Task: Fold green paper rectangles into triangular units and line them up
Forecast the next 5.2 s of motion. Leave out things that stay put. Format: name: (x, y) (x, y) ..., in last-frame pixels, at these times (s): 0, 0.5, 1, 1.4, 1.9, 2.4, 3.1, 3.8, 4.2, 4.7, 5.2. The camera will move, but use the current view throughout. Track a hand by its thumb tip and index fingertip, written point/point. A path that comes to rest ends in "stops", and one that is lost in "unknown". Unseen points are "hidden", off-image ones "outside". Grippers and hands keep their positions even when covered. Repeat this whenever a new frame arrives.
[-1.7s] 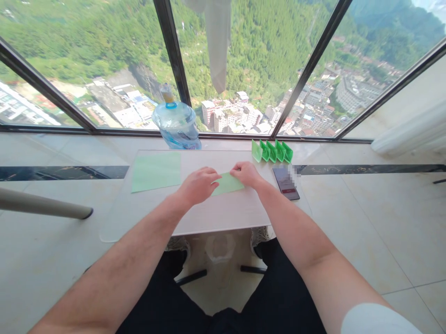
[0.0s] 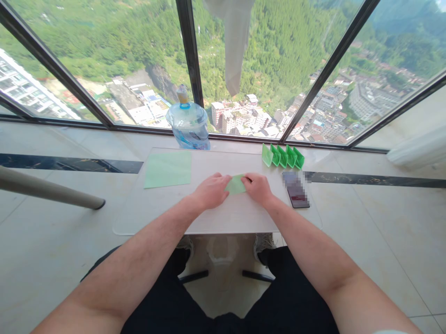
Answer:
right hand: (242, 179)/(240, 181) (243, 181)/(237, 181) (243, 189)/(234, 186) (241, 189)/(235, 188) (241, 189)/(235, 189) (242, 189)/(235, 188) (244, 189)/(239, 191) (246, 191)/(242, 186) (234, 189)/(231, 179) (256, 190)/(255, 191) (237, 201)/(240, 197)

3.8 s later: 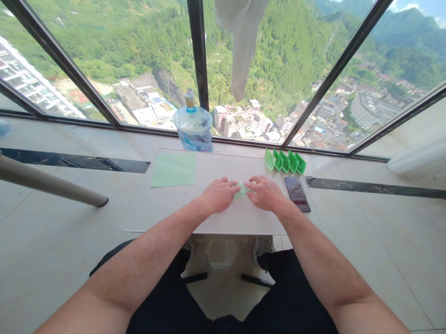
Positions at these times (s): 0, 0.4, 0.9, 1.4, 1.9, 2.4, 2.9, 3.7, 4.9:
folded light green paper: (242, 189) (237, 188) (242, 188) (238, 189) (235, 184) (238, 187) (237, 184) stops
left hand: (233, 194)/(239, 191) (232, 194)/(237, 192) (231, 194)/(238, 188) (231, 192)/(233, 188) (232, 194)/(236, 184) (233, 194)/(236, 184) (232, 193)/(234, 189) (234, 199)/(235, 198) (232, 198)/(231, 200)
right hand: (250, 193)/(246, 188) (238, 191)/(235, 181) (259, 193)/(258, 194) (240, 203)/(243, 198) (244, 198)/(241, 194) (245, 190)/(248, 179) (254, 193)/(241, 190) (247, 183)/(247, 185) (244, 182)/(245, 183)

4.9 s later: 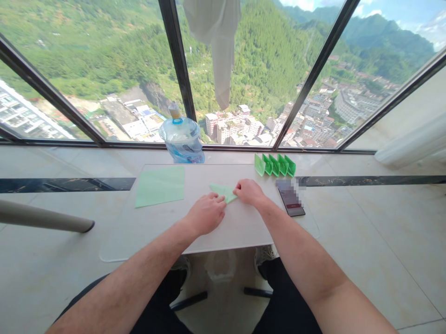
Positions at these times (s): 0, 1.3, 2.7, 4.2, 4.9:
left hand: (223, 211)/(222, 213) (223, 211)/(228, 202) stops
right hand: (235, 191)/(236, 192) (236, 190)/(236, 191) (245, 191)/(248, 189) (226, 200)/(234, 198) (242, 192)/(242, 189)

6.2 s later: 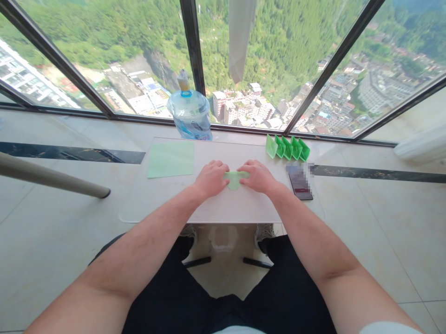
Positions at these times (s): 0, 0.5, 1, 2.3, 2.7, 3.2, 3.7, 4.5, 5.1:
left hand: (227, 180)/(228, 174) (225, 175)/(228, 175) (227, 177)/(230, 177) (231, 189)/(234, 181) (231, 188)/(235, 180) (228, 188)/(230, 185) (229, 190)/(229, 181) (229, 192)/(219, 180) (235, 193)/(234, 183)
right hand: (242, 181)/(237, 172) (237, 174)/(236, 174) (236, 177)/(235, 176) (239, 181)/(240, 181) (239, 182)/(239, 180) (240, 183)/(244, 183) (241, 183)/(249, 181) (248, 180)/(251, 182) (245, 184)/(240, 179)

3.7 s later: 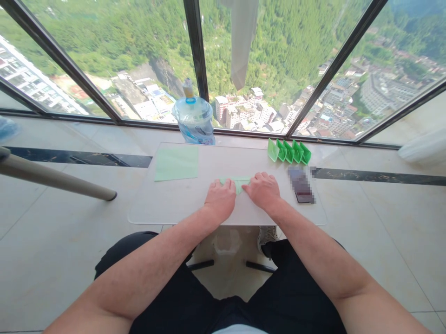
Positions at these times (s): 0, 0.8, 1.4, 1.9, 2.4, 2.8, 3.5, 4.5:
folded light green paper: (237, 186) (236, 184) (239, 185) (239, 185) (240, 183) (236, 173) (238, 191) (231, 187)
left hand: (232, 193)/(233, 183) (233, 195)/(223, 183) (239, 195)/(237, 186) (239, 192)/(238, 183) (237, 188)/(235, 186) (238, 169)/(237, 171) (234, 183)/(235, 182) (220, 178)/(223, 181)
right hand: (244, 186)/(252, 184) (251, 183)/(254, 184) (248, 187)/(243, 182) (245, 181)/(244, 182) (244, 185)/(241, 183) (241, 170)/(246, 157) (246, 186)/(245, 187) (241, 181)/(238, 181)

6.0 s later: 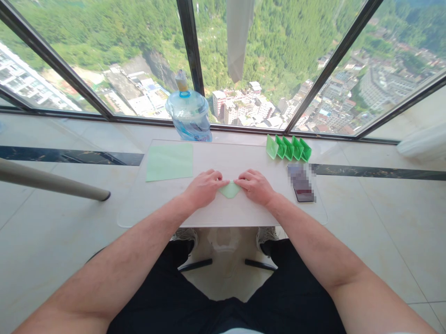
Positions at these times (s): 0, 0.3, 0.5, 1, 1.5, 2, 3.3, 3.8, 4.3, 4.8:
left hand: (216, 185)/(229, 184) (218, 186)/(228, 184) (224, 191)/(230, 186) (238, 207)/(232, 186) (240, 209)/(232, 186) (239, 212)/(232, 186) (241, 205)/(235, 184) stops
right hand: (242, 184)/(234, 185) (240, 184)/(234, 185) (241, 184)/(234, 185) (240, 184)/(235, 186) (239, 184)/(235, 186) (240, 184)/(235, 186) (248, 184)/(242, 185) (245, 184)/(243, 178) (246, 182)/(246, 186) (246, 186)/(239, 182)

